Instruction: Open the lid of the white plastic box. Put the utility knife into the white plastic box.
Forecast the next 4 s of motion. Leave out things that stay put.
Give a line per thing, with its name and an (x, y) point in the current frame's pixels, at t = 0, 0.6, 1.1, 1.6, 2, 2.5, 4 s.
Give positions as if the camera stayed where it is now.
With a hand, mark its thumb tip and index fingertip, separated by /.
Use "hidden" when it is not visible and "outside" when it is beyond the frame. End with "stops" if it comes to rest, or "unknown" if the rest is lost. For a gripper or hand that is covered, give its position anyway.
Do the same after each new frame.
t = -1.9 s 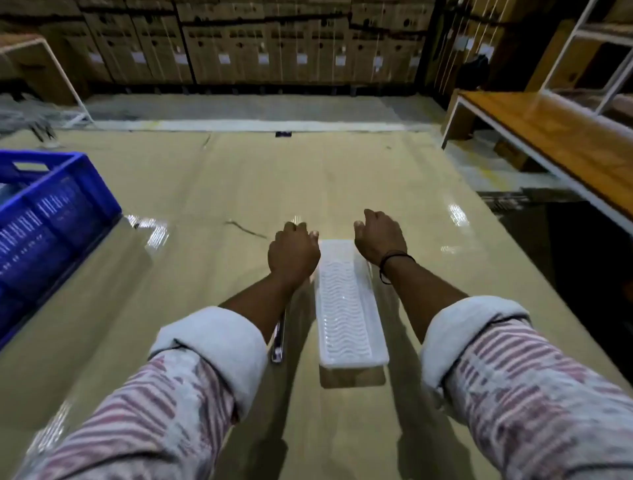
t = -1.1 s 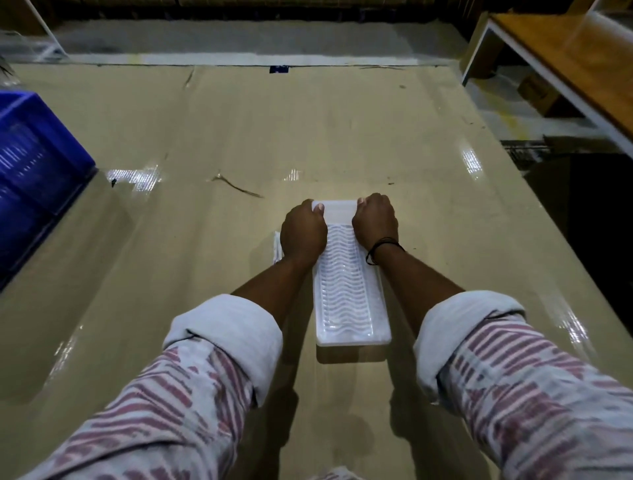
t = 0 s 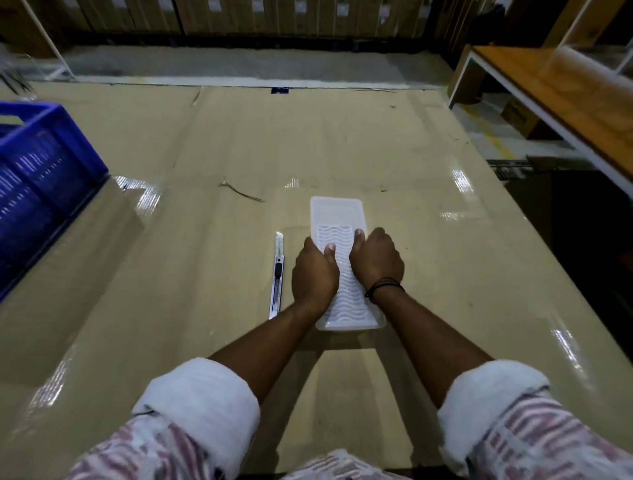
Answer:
translucent plastic lid: (344, 260) (344, 266) (341, 271) (394, 264) (418, 272) (398, 274) (389, 284)
left hand: (329, 243)/(320, 246) (307, 249)/(323, 253) (312, 258)/(327, 254) (329, 263)/(333, 254) (325, 272)/(320, 257) (324, 274)/(315, 258) (283, 284)/(270, 287)
right hand: (362, 230)/(373, 240) (331, 259)/(355, 244) (308, 283)/(339, 259) (401, 251)/(386, 244) (428, 262)/(410, 259) (412, 280)/(412, 276) (349, 270)/(355, 251)

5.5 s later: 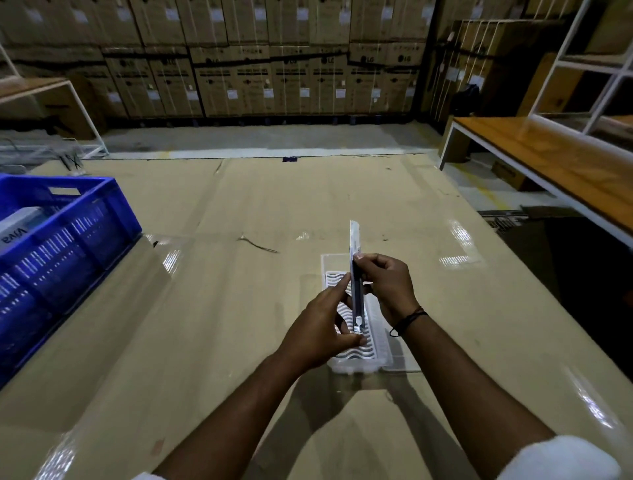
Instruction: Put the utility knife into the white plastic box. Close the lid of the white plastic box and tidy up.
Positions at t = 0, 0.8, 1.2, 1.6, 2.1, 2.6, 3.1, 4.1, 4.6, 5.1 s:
translucent plastic lid: (393, 319) (393, 319) (393, 319) (393, 319) (393, 319) (393, 319) (393, 319) (397, 313) (396, 310) (373, 294)
silver and black utility knife: (356, 279) (350, 279) (346, 280) (349, 284) (354, 287) (344, 301) (341, 310) (344, 321) stops
left hand: (363, 340)/(355, 268) (365, 336)/(346, 265) (363, 328)/(341, 261) (363, 330)/(345, 263) (364, 335)/(352, 273) (346, 347)/(335, 297) (347, 348)/(336, 301) (331, 314)/(319, 290) (326, 314)/(317, 298) (326, 313)/(319, 298)
right hand: (356, 258)/(352, 264) (350, 267)/(344, 261) (348, 279)/(342, 264) (352, 289)/(347, 270) (356, 295)/(359, 268) (349, 311)/(338, 286) (341, 325)/(340, 291) (388, 323)/(418, 313) (384, 326)/(417, 313) (370, 290)/(371, 284)

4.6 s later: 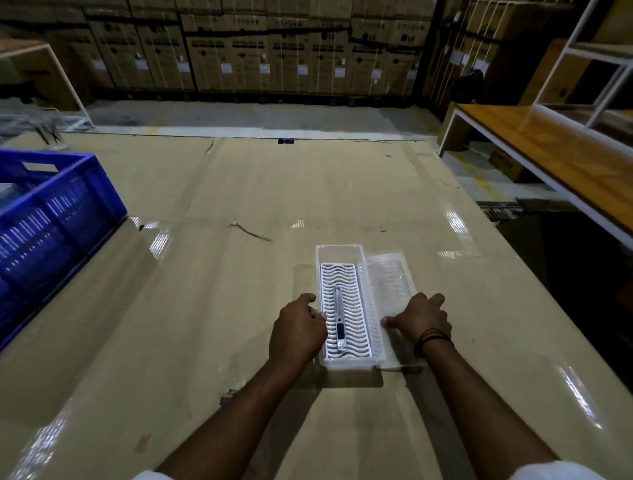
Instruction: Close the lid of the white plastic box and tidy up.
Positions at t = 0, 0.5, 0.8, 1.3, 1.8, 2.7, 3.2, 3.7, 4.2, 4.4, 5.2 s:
translucent plastic lid: (395, 308) (373, 294) (351, 294) (346, 302) stops
left hand: (322, 310)/(312, 292) (322, 309)/(315, 293) (319, 312)/(318, 294) (322, 310)/(319, 294) (320, 309)/(318, 296) (321, 312)/(318, 296) (325, 311)/(325, 296) (320, 311)/(329, 309) (321, 295)/(315, 284) (327, 279)/(323, 269) (332, 264)/(317, 244)
right hand: (380, 322)/(414, 309) (369, 287)/(369, 280) (328, 299)/(338, 294) (332, 298)/(337, 284) (345, 303)/(364, 285) (381, 305)/(374, 283) (376, 304)/(368, 297) (370, 302)/(373, 277) (365, 286)/(369, 268) (363, 278)/(367, 261) (350, 263)/(360, 244)

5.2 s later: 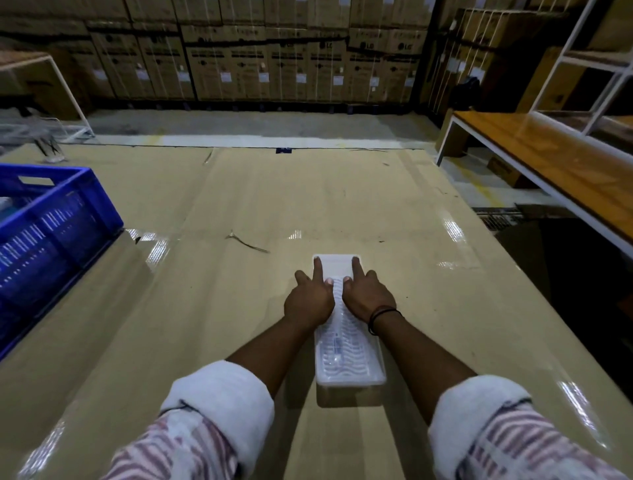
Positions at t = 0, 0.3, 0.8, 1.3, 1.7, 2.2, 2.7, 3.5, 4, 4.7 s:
left hand: (328, 278)/(314, 257) (329, 279)/(314, 256) (330, 279)/(309, 251) (330, 278)/(308, 252) (324, 277)/(304, 263) (324, 296)/(309, 275) (325, 295)/(310, 276) (328, 317)/(318, 305) (326, 316)/(311, 286) (338, 313)/(320, 280)
right hand: (347, 276)/(357, 256) (345, 276)/(356, 256) (344, 276)/(362, 251) (345, 275)/(361, 251) (354, 275)/(363, 266) (352, 292)/(360, 271) (352, 293)/(361, 275) (348, 312)/(366, 286) (347, 315)/(362, 289) (342, 311)/(354, 279)

